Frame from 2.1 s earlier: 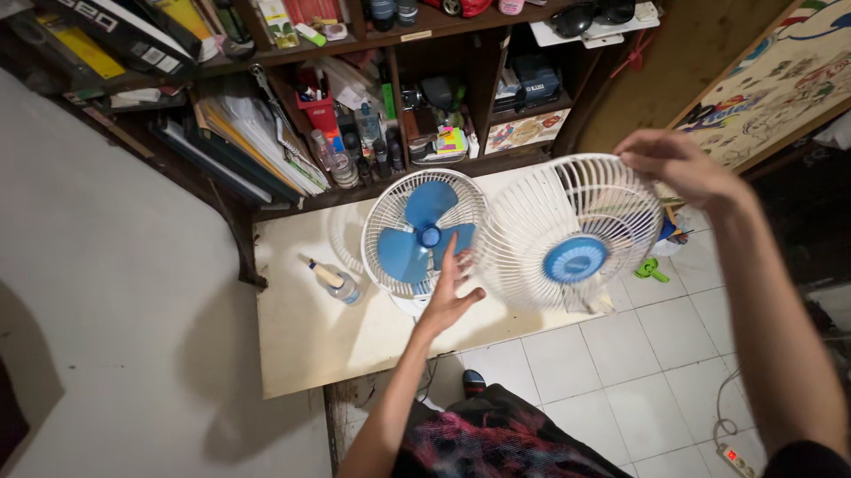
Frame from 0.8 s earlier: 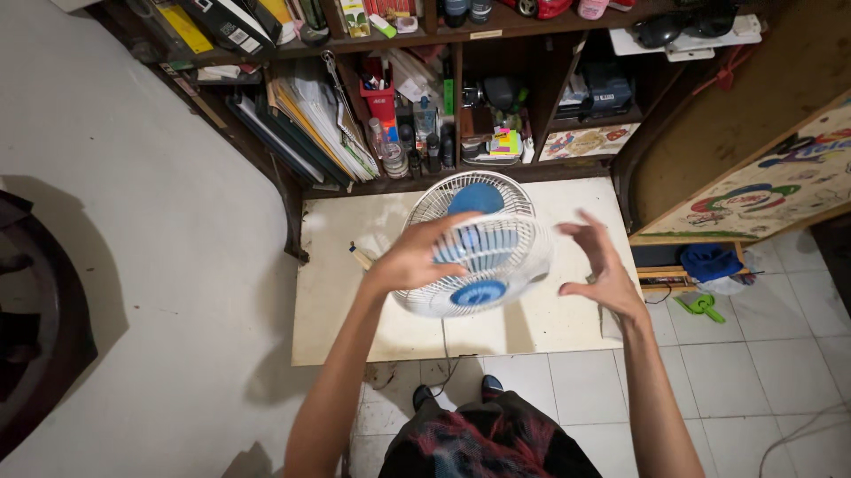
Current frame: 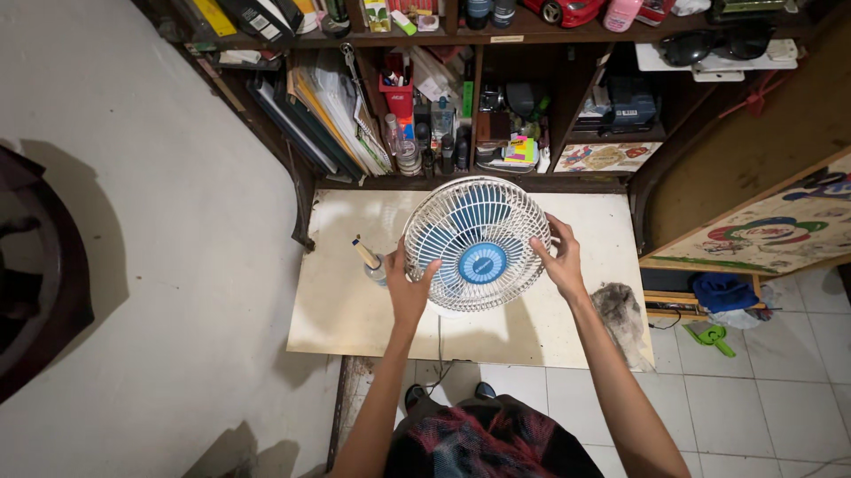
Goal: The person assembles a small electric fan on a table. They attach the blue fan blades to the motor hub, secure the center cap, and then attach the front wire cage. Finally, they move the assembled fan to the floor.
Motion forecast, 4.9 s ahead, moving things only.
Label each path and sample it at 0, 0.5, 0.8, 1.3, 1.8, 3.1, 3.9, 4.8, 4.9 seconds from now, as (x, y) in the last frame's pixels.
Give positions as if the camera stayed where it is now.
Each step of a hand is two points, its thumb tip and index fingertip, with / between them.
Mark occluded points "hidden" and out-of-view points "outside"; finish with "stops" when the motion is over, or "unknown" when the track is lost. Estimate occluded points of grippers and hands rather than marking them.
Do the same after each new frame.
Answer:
small white fan with blue blades: (475, 235) (474, 238) (476, 236) (480, 243) (481, 246) (482, 252) (472, 252) (478, 249) (479, 249)
right hand: (531, 240)/(544, 215) (513, 250)/(541, 218) (505, 262)/(544, 229) (509, 259)/(546, 231) (512, 266)/(550, 239) (515, 280)/(537, 264) (504, 281)/(526, 271) stops

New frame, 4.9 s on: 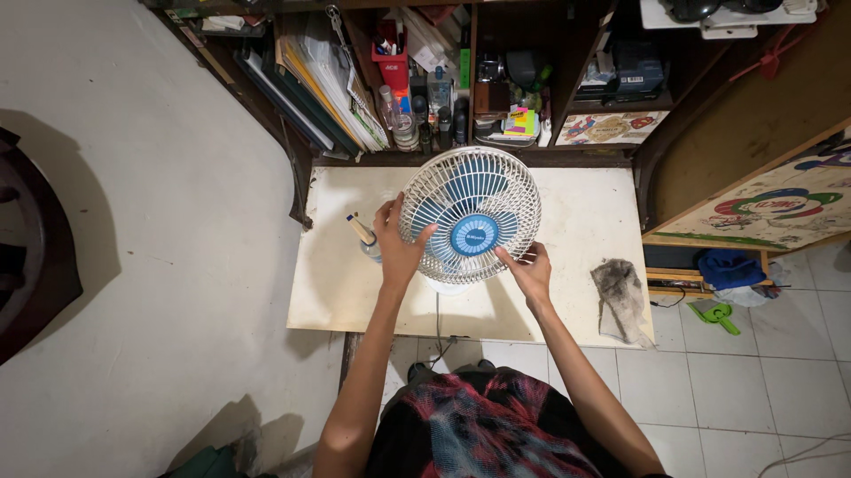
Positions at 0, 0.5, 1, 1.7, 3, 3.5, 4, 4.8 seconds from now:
left hand: (437, 226)/(401, 194) (448, 228)/(410, 193) (452, 216)/(414, 176) (451, 214)/(414, 174) (447, 206)/(414, 168) (430, 220)/(399, 184) stops
right hand: (496, 250)/(523, 244) (493, 259)/(522, 251) (493, 249)/(526, 241) (495, 249)/(528, 240) (504, 251)/(532, 234) (495, 259)/(529, 239) (516, 245)/(531, 239) (514, 216)/(535, 185)

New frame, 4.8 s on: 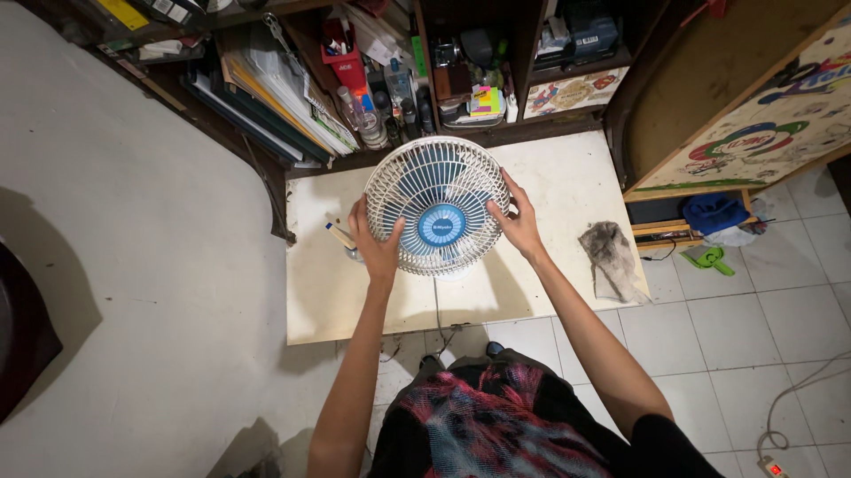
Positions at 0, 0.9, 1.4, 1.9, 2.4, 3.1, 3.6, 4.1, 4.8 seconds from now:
left hand: (404, 218)/(364, 194) (396, 215)/(360, 198) (396, 216)/(360, 199) (398, 217)/(362, 200) (399, 217)/(362, 200) (406, 221)/(354, 196) (411, 237)/(350, 196) (411, 242)/(347, 207) (404, 251)/(374, 230)
right hand: (487, 204)/(503, 170) (481, 201)/(500, 166) (479, 181)/(490, 164) (481, 185)/(487, 161) (423, 174)/(422, 130) (417, 167)/(425, 139) (422, 158)/(431, 141) (423, 193)/(428, 141) (499, 228)/(499, 202)

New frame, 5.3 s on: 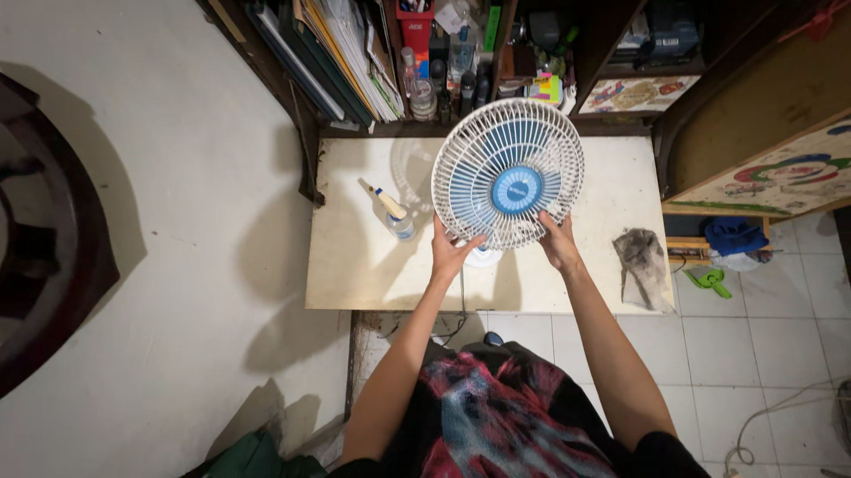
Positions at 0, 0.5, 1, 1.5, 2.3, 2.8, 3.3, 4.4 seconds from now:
white wire front cage with blue badge: (509, 175) (507, 173) (509, 171) (505, 167) (505, 155) stops
small white fan with blue blades: (507, 175) (505, 175) (506, 173) (503, 169) (505, 157) stops
left hand: (484, 238)/(450, 204) (467, 232)/(445, 200) (458, 222)/(440, 201) (475, 213)/(448, 191) (499, 233)/(457, 196) (502, 231)/(461, 194) (503, 235)/(460, 199) (496, 224)/(462, 198)
right hand: (541, 215)/(550, 196) (539, 211)/(550, 194) (538, 211)/(548, 195) (529, 235)/(539, 207) (526, 225)/(540, 199) (518, 232)/(536, 198) (513, 236)/(537, 200) (552, 216)/(545, 198)

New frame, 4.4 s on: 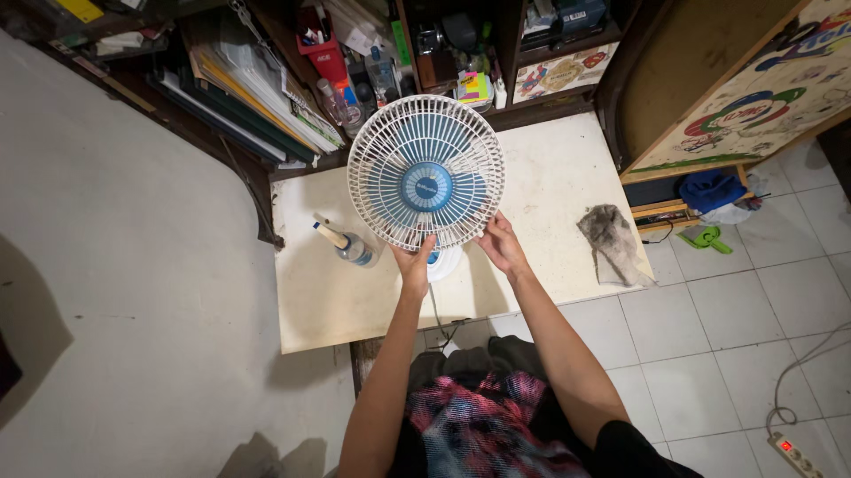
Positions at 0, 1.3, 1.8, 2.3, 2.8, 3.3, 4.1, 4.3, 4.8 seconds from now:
white wire front cage with blue badge: (427, 174) (424, 177) (426, 202) (422, 208) (432, 211) (438, 214) (459, 202) (491, 196) (520, 200)
small white fan with blue blades: (427, 175) (424, 177) (424, 199) (423, 206) (431, 208) (438, 211) (458, 203) (490, 198) (516, 202)
left hand: (433, 240)/(396, 221) (433, 241)/(396, 226) (437, 263)/(407, 243) (418, 260)/(358, 255) (376, 155)/(370, 146) (393, 182)/(368, 153) (408, 219)/(386, 193) (442, 213)/(419, 187) (482, 208)/(460, 178)
right hand: (487, 221)/(479, 203) (455, 253)/(466, 213) (494, 176)/(482, 166) (478, 179)/(479, 143) (424, 151)/(427, 133) (439, 159)/(438, 133) (498, 208)/(504, 177) (533, 203)/(541, 173) (570, 212)/(581, 180)

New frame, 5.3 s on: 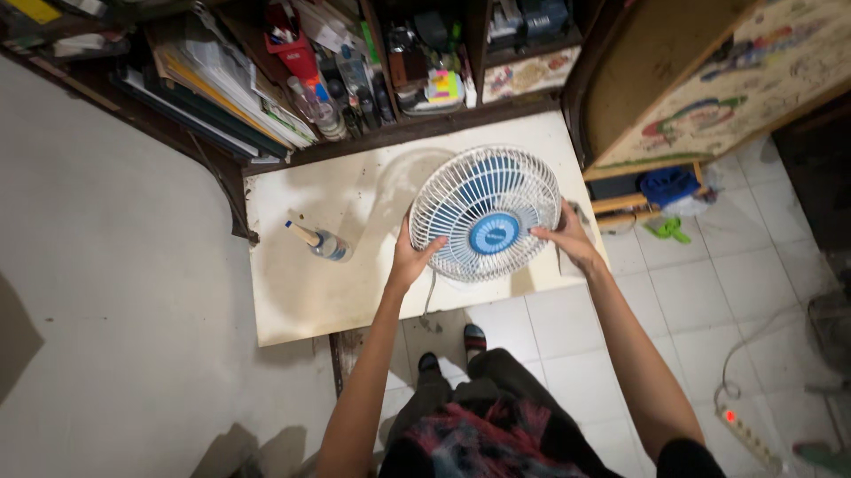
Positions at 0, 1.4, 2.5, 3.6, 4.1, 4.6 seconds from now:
white wire front cage with blue badge: (487, 216) (429, 230) stops
small white fan with blue blades: (484, 214) (428, 227) stops
dirty grey rag: (577, 228) (564, 226) (519, 249) (503, 284) (501, 275) (490, 283)
left hand: (445, 238)/(421, 204) (381, 268)/(358, 238) (465, 345)/(461, 332) (449, 359)/(445, 351) (440, 370)/(437, 363) (445, 363)/(440, 356)
right hand: (532, 232)/(542, 195) (551, 235)/(587, 214) (511, 251)/(512, 237) (537, 257)/(531, 246) (526, 256)/(520, 245) (530, 256)/(526, 244)

